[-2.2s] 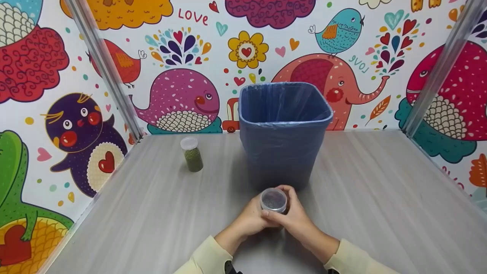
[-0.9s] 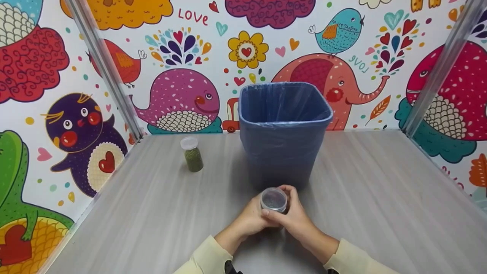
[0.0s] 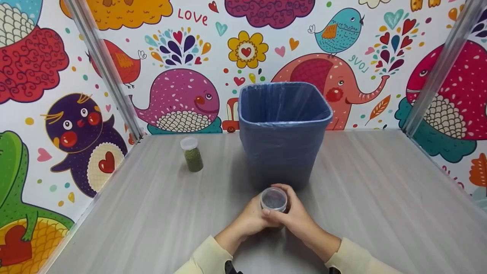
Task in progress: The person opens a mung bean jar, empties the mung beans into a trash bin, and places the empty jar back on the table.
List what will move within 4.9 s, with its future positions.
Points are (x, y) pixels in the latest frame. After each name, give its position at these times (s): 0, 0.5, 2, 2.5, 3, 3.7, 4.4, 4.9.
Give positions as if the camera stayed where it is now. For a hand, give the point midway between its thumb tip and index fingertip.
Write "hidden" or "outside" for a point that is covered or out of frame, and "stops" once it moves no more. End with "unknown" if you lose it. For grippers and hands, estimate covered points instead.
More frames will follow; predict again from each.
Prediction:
clear round jar lid: (274, 199) (274, 198) (287, 188) (289, 186) (297, 181) (321, 189) (350, 179) (369, 180)
right hand: (267, 201) (269, 202) (282, 195) (283, 189) (293, 186) (317, 196) (349, 183) (368, 184)

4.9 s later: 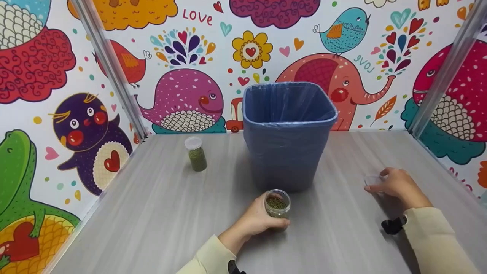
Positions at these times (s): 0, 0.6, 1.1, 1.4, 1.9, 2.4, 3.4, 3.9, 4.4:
clear mung bean jar: (277, 209) (277, 209) (277, 209) (277, 209) (276, 209) (276, 209) (274, 205) (260, 187) (234, 169)
left hand: (286, 214) (286, 213) (286, 215) (286, 214) (285, 213) (286, 212) (283, 208) (268, 189) (240, 165)
right hand: (373, 185) (371, 186) (372, 184) (375, 167) (352, 138) (319, 126) (313, 136) (314, 142) (314, 142)

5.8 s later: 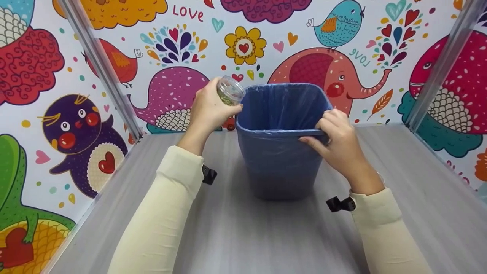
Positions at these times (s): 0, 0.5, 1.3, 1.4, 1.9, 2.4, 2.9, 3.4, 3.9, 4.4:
clear mung bean jar: (228, 92) (242, 90) (245, 93) stops
left hand: (233, 96) (246, 94) (249, 89) (249, 88) (249, 89) (250, 89) stops

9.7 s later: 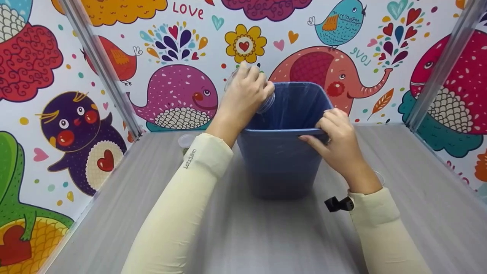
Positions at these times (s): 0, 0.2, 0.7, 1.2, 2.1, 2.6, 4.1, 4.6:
clear mung bean jar: (254, 91) (254, 91) (255, 91) (256, 90) (256, 91) (249, 88) (214, 137) (228, 163)
left hand: (257, 93) (257, 94) (259, 93) (259, 93) (258, 94) (258, 83) (224, 133) (236, 161)

